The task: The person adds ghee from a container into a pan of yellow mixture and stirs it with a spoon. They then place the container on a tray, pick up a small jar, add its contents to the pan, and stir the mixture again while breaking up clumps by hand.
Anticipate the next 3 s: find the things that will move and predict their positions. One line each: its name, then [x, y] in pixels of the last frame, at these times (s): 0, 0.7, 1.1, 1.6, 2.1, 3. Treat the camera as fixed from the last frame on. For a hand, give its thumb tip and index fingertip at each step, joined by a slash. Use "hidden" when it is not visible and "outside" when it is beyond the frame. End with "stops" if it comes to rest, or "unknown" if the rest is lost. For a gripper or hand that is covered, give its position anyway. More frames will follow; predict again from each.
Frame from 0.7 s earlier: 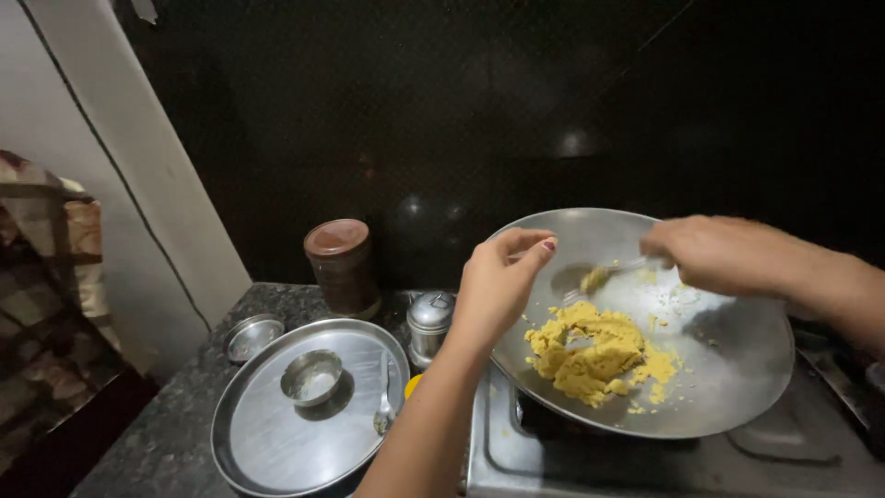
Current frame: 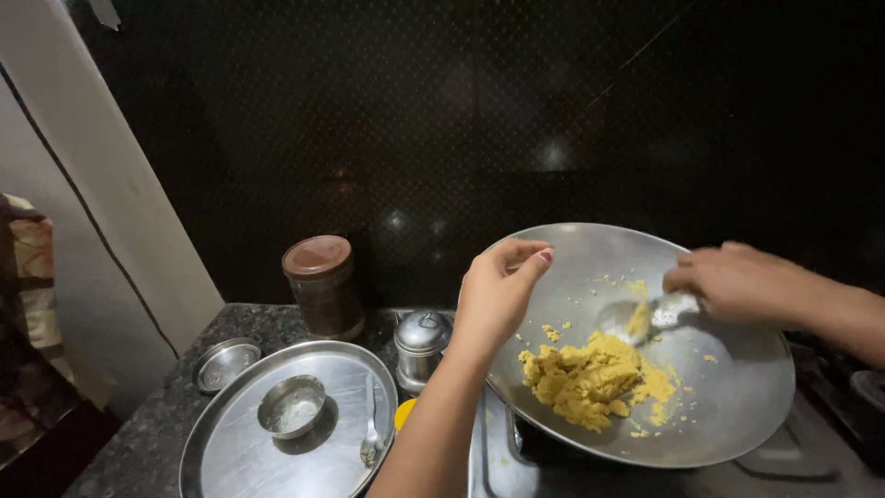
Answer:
steel spoon: [653, 310] [606, 290] [624, 326] [624, 371] [596, 324] [660, 286]
yellow dough-like mixture: [589, 378] [578, 358] [579, 360] [583, 353] [587, 343] [599, 347]
right hand: [692, 302]/[672, 292] [647, 291]/[640, 303] [672, 310]/[660, 304] [638, 364]/[627, 374] [642, 320]/[630, 315] [705, 296]/[695, 284]

